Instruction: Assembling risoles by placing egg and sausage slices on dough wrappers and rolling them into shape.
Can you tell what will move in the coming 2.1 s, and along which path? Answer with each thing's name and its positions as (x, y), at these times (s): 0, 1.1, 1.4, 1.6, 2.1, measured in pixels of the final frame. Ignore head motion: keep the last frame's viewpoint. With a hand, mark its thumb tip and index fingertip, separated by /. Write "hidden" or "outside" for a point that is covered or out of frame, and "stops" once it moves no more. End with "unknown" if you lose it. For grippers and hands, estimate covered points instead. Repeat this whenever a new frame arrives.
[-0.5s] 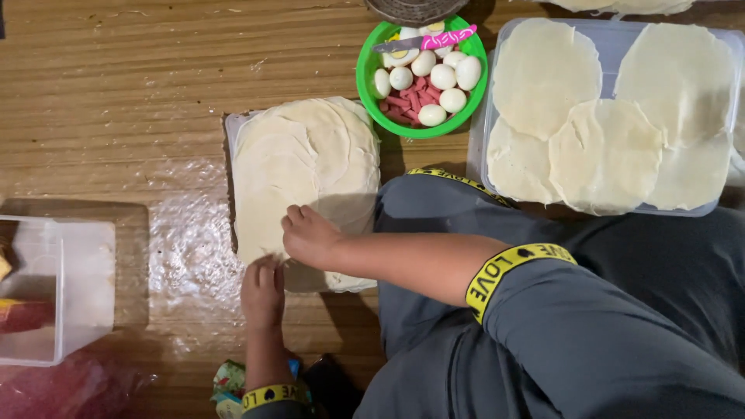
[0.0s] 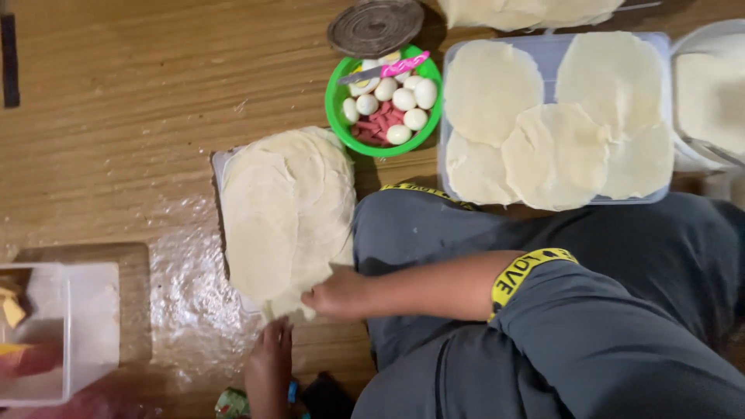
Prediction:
thin round dough wrapper: (264, 236) (565, 73) (542, 79) (530, 76) (530, 61)
left hand: (288, 329)/(281, 322) (538, 112)/(530, 110) (513, 128)/(505, 124) (497, 87)/(490, 80) (526, 81)/(527, 80)
right hand: (321, 299)/(320, 295) (581, 115)/(588, 107) (556, 145)/(561, 118) (587, 108)/(583, 97) (569, 97)/(570, 82)

